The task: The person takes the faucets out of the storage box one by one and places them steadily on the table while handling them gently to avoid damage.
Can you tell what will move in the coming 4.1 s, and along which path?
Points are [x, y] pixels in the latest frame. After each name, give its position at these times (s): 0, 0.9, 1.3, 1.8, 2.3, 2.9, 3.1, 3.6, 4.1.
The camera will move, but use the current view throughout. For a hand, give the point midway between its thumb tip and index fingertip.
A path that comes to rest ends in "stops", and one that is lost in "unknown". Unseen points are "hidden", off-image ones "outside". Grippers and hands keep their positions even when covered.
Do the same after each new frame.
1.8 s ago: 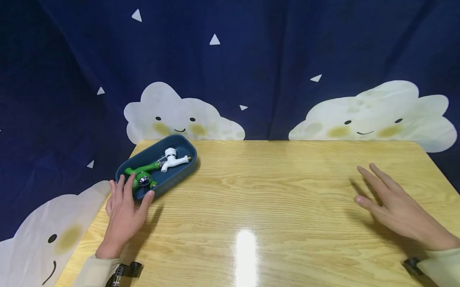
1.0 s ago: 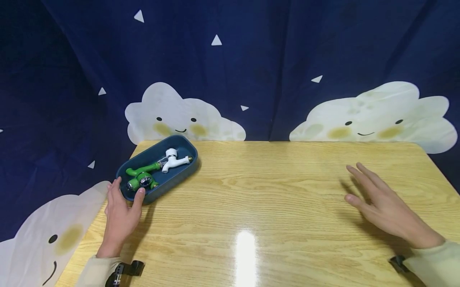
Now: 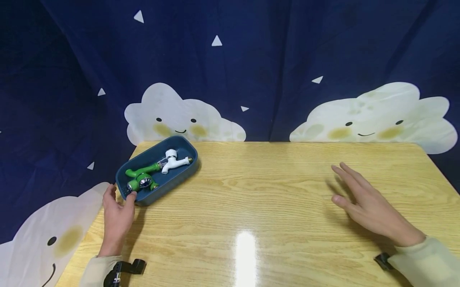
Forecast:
right hand: [334, 181] [317, 176] [308, 176] [296, 175] [285, 173] unknown

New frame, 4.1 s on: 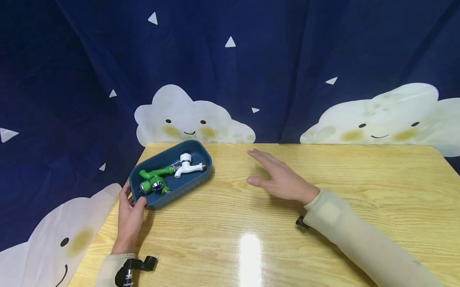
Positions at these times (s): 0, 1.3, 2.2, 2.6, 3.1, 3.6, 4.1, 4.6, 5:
blue plastic storage box: [171, 175] [174, 176] [175, 176] [175, 176] [176, 177] [177, 178] [179, 178] [181, 178] [183, 179]
white faucet: [187, 167] [189, 169] [191, 170] [191, 170] [192, 171] [194, 172] [196, 173] [198, 173] [200, 174]
left hand: [139, 188] [141, 189] [142, 189] [141, 189] [142, 189] [143, 189] [145, 189] [147, 190] [148, 190]
right hand: [250, 165] [228, 164] [219, 164] [215, 165] [214, 163] [213, 163] [215, 161] [218, 160] [220, 161]

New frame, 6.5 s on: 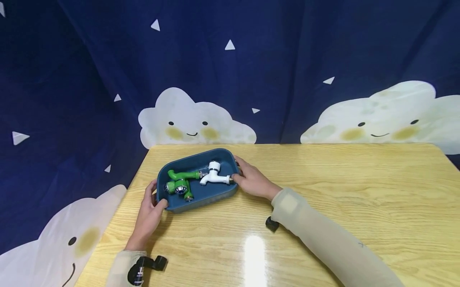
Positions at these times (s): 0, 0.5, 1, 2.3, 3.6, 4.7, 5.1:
blue plastic storage box: [198, 180] [204, 180] [210, 181] [226, 186] [241, 195] [245, 199] [245, 200]
white faucet: [213, 176] [220, 177] [226, 178] [241, 184] [257, 193] [261, 197] [261, 198]
left hand: [164, 189] [171, 188] [176, 188] [190, 192] [202, 200] [205, 204] [205, 205]
right hand: [234, 164] [241, 164] [248, 166] [266, 176] [284, 188] [290, 192] [291, 193]

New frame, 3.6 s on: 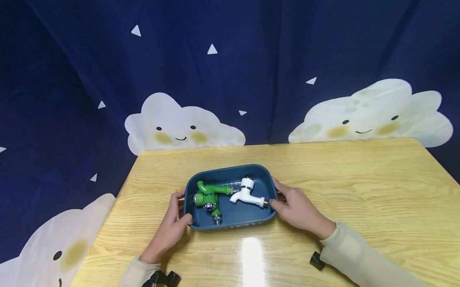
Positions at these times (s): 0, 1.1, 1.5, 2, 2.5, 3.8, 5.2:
blue plastic storage box: [231, 197] [235, 201] [235, 202] stops

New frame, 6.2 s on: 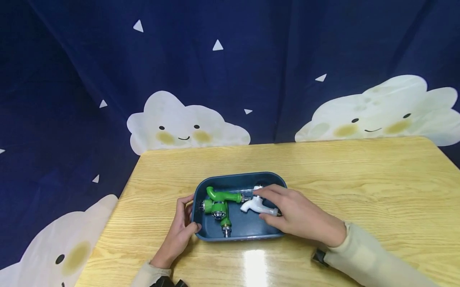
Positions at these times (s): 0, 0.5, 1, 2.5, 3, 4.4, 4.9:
right hand: [259, 204] [255, 208] [254, 209] [247, 205] [249, 206] stops

